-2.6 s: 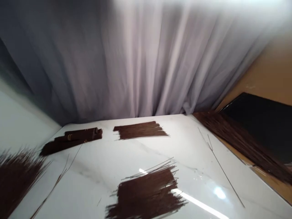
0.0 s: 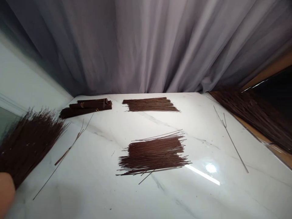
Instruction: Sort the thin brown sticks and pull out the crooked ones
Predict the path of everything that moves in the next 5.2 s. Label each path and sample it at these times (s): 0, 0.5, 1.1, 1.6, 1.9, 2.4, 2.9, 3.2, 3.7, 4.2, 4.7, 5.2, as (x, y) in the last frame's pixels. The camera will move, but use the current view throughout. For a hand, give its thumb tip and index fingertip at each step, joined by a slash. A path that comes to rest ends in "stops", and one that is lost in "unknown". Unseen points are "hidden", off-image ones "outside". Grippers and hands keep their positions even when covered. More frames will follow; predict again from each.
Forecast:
thin brown stick: hidden hidden hidden hidden hidden (152, 116) (152, 119) (155, 118) (159, 125) (158, 122) (154, 120) (162, 127)
thin brown stick: hidden hidden hidden hidden hidden (162, 114) (156, 121) (154, 118) (161, 121) (153, 116) (150, 116) (155, 122)

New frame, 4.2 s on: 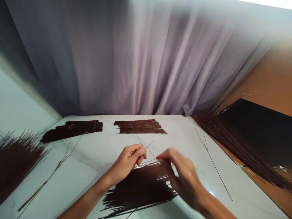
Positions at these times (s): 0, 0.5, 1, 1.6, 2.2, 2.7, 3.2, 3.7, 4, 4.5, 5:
thin brown stick: (145, 148) (142, 146) (148, 154) (148, 160) (148, 163) (148, 161) (149, 157) (182, 160) (213, 158) (215, 159) hidden
thin brown stick: (141, 142) (138, 143) (143, 149) (139, 149) (146, 152) (156, 153) (165, 148) (177, 140) (205, 143) (197, 142) hidden
left hand: (148, 151)/(147, 164) (145, 149)/(144, 161) (152, 156)/(149, 162) (152, 161)/(149, 166) (155, 163)/(150, 167) (153, 160)/(151, 167) (152, 155)/(156, 158) (159, 173)/(157, 170) (148, 208)/(148, 205) (147, 195)/(145, 198) (136, 180)/(141, 184)
right hand: (162, 158)/(159, 162) (157, 158)/(154, 162) (158, 170)/(156, 175) (170, 151)/(168, 154) (154, 150)/(146, 148) (167, 150)/(157, 148) (155, 170)/(152, 166) (181, 155)/(182, 164) (214, 156)/(215, 160) (217, 159)/(215, 159) (162, 141)/(159, 138)

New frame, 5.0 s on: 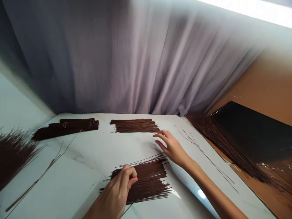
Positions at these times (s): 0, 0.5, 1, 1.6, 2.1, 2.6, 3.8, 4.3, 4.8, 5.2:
thin brown stick: hidden (132, 160) (129, 161) (127, 159) (125, 158) (130, 165) (127, 167) (131, 166) (129, 167) (128, 168)
thin brown stick: hidden hidden (125, 154) (124, 157) (123, 154) (122, 155) (121, 155) (119, 154) (119, 156) (130, 156)
left hand: (132, 177)/(137, 181) (130, 163)/(131, 175) (130, 162)/(132, 164) (128, 155)/(128, 163) (128, 154)/(128, 160) (132, 164)/(130, 174) (130, 162)/(128, 173) (131, 161)/(131, 172) (132, 166)/(129, 173) (132, 164)/(128, 172)
right hand: (158, 140)/(155, 137) (149, 129)/(146, 131) (152, 165)/(147, 164) (145, 172)/(141, 173) (145, 171)/(141, 173) (144, 160)/(145, 169) (140, 163)/(137, 172) (146, 168)/(148, 176) (148, 154)/(146, 155) (134, 152)/(133, 153)

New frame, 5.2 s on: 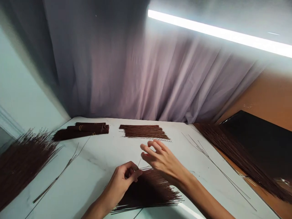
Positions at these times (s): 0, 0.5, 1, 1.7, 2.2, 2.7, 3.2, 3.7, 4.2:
thin brown stick: (140, 160) (148, 157) hidden hidden hidden hidden hidden hidden hidden
thin brown stick: hidden hidden hidden hidden (137, 160) (137, 161) (143, 171) (147, 181) (151, 187)
thin brown stick: hidden hidden hidden hidden hidden (134, 158) (135, 162) (140, 165) (142, 168)
left hand: (142, 168)/(138, 175) (142, 166)/(141, 175) (154, 197)/(152, 193) (151, 191)/(149, 192) (134, 161)/(138, 162) (138, 160)/(138, 169) (144, 171)/(141, 186) (147, 176)/(145, 192) (152, 180)/(149, 197)
right hand: (144, 157)/(143, 158) (148, 179)/(145, 173) (196, 163)/(197, 166) (157, 138)/(157, 140) (167, 150)/(166, 152) (156, 173)/(152, 174) (156, 164)/(156, 173) (157, 170)/(157, 178) (160, 168)/(160, 178)

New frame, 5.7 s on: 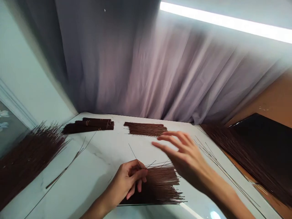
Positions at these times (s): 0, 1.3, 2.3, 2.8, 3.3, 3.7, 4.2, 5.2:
thin brown stick: (146, 168) (143, 165) (224, 172) hidden hidden hidden hidden hidden
thin brown stick: (136, 158) (157, 157) hidden hidden hidden hidden hidden hidden
thin brown stick: hidden hidden hidden (144, 161) (140, 158) (141, 156) (136, 156) (147, 165)
thin brown stick: hidden hidden hidden hidden (143, 150) (137, 154) (138, 155) (140, 157)
thin brown stick: hidden hidden hidden hidden (141, 150) (138, 153) (141, 141) (151, 143)
left hand: (148, 168)/(145, 175) (150, 168)/(146, 175) (145, 175)/(147, 179) (140, 163)/(143, 169) (141, 158)/(143, 162) (142, 155)/(143, 162) (139, 155)/(140, 162) (148, 166)/(146, 179)
right hand: (161, 151)/(150, 146) (167, 162)/(160, 155) (176, 148)/(176, 142) (162, 135)/(159, 137) (164, 160)/(161, 161) (159, 165)/(155, 167) (156, 148)/(153, 149) (160, 171)/(155, 177)

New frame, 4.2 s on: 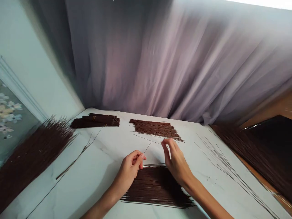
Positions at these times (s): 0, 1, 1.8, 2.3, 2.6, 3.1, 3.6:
thin brown stick: (143, 154) (154, 164) (156, 175) (153, 169) (154, 169) (151, 171) (150, 168)
thin brown stick: (144, 153) (147, 155) (148, 162) (145, 158) (140, 158) (141, 159) (157, 160)
thin brown stick: (148, 139) (161, 143) stops
left hand: (146, 153)/(146, 161) (156, 166)/(154, 179) (158, 175)/(154, 189) (152, 164)/(152, 179) (154, 166)/(150, 174) (155, 170)/(149, 179) (154, 169)/(147, 175)
right hand: (163, 147)/(160, 148) (169, 172)/(164, 178) (168, 167)/(167, 176) (170, 175)/(167, 182) (169, 173)/(168, 181) (170, 161)/(162, 160) (167, 157)/(164, 159)

